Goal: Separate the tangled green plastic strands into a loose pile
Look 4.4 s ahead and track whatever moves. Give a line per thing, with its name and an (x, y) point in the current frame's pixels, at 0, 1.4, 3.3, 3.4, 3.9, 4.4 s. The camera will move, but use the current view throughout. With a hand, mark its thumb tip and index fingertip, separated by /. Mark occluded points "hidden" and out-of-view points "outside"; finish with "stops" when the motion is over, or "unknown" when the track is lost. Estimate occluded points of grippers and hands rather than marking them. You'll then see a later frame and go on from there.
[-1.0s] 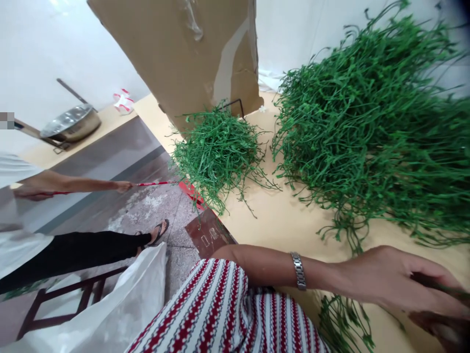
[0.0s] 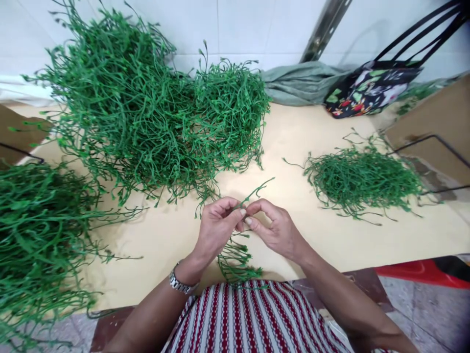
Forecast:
branched green plastic stem: (235, 226) (218, 226) hidden (221, 238) stops
thin green plastic sprig: hidden (239, 206) (70, 272) (56, 284) (68, 281) (88, 277)
left hand: (248, 211)/(245, 212) (222, 206)/(213, 203) unknown
right hand: (248, 219)/(249, 217) (256, 208)/(251, 202) (76, 248)/(109, 237) (60, 260)/(98, 244) (67, 264)/(105, 249) (90, 260)/(117, 250)

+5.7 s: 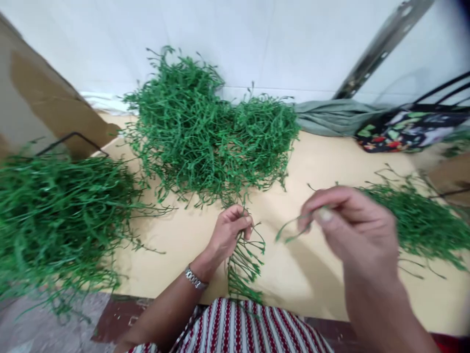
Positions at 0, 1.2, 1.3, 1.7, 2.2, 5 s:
branched green plastic stem: (241, 245) (275, 236) (275, 232) (265, 234) (264, 235) hidden
thin green plastic sprig: (292, 224) (282, 223) (286, 228) hidden hidden hidden
left hand: (254, 216)/(249, 219) (282, 209)/(268, 215) (280, 204)/(266, 209) (273, 205)/(266, 207) (258, 198)/(261, 195) unknown
right hand: (308, 213)/(307, 208) (271, 237)/(270, 240) (287, 235)/(286, 241) (372, 204)/(371, 198) (272, 235)/(270, 236) (307, 229)/(300, 229)

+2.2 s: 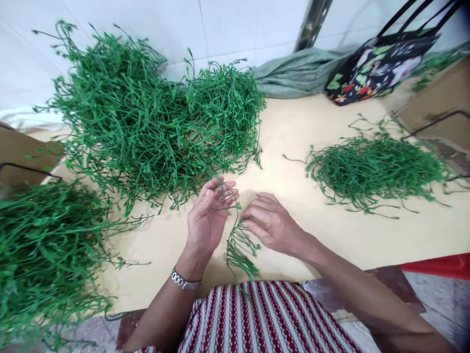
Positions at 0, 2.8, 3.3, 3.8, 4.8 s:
branched green plastic stem: (235, 226) hidden (249, 221) (248, 237) (232, 221)
right hand: (246, 221)/(245, 223) (277, 208)/(271, 209) (244, 240)/(249, 231) (250, 251)/(255, 253) (340, 165)/(341, 153)

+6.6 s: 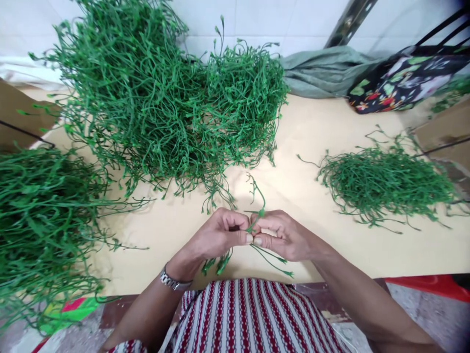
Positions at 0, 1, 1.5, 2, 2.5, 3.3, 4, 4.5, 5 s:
branched green plastic stem: (250, 229) (250, 223) (252, 226) (250, 233) (265, 236) (253, 225) (248, 232) (243, 212) (242, 219)
thin green plastic sprig: (267, 255) (267, 251) (257, 249) (262, 264) (282, 267) (268, 253) hidden hidden hidden
left hand: (259, 238)/(236, 242) (256, 227)/(246, 236) (251, 225)/(247, 238) unknown
right hand: (252, 240)/(257, 245) (256, 231)/(254, 231) (251, 231)/(259, 236) (253, 245)/(262, 248) (267, 252)/(280, 257) (262, 232)/(262, 238) (261, 242)/(272, 255) (256, 216)/(249, 221) (253, 226)/(249, 232)

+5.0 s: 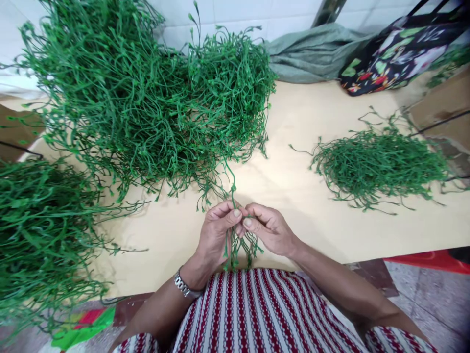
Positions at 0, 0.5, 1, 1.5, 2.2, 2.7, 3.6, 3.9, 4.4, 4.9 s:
branched green plastic stem: (234, 216) (238, 218) (232, 208) (238, 209) (247, 211) (245, 217) (249, 228) (238, 214) (234, 210) (240, 213)
left hand: (246, 213)/(244, 215) (250, 218)/(245, 223) (237, 206)/(239, 208) (245, 204)/(246, 200) (255, 217)/(254, 206) (253, 222)/(246, 218) (254, 233)/(247, 242) (245, 219)/(239, 221) (243, 214)/(237, 212) (248, 219)/(240, 221)
right hand: (244, 221)/(242, 227) (247, 229)/(248, 238) (329, 174)/(322, 174) (363, 159)/(362, 148) (256, 215)/(255, 220) (254, 219)/(253, 221) (255, 238)/(252, 236) (257, 221)/(252, 219) (261, 227)/(249, 231) (255, 224)/(253, 229)

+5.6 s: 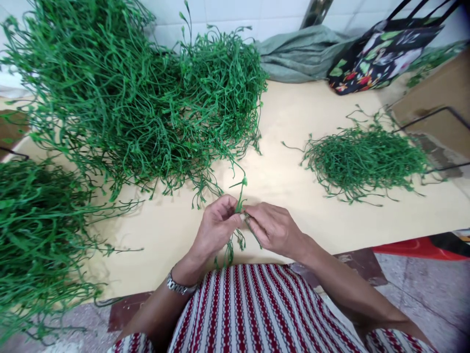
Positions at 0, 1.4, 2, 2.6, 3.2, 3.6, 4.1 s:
branched green plastic stem: (238, 211) (244, 216) (246, 213) (236, 200) (241, 203) (237, 205) (238, 206)
left hand: (243, 219)/(239, 215) (245, 226)/(233, 236) (252, 220)/(251, 230) (249, 205)/(252, 201) (251, 205)/(247, 208) (251, 206)/(242, 204) (250, 207)/(242, 204)
right hand: (250, 219)/(243, 215) (253, 223)/(250, 230) (266, 215)/(258, 221) (327, 162)/(322, 153) (255, 210)/(249, 215) (253, 214)/(252, 218) (256, 220)/(256, 222)

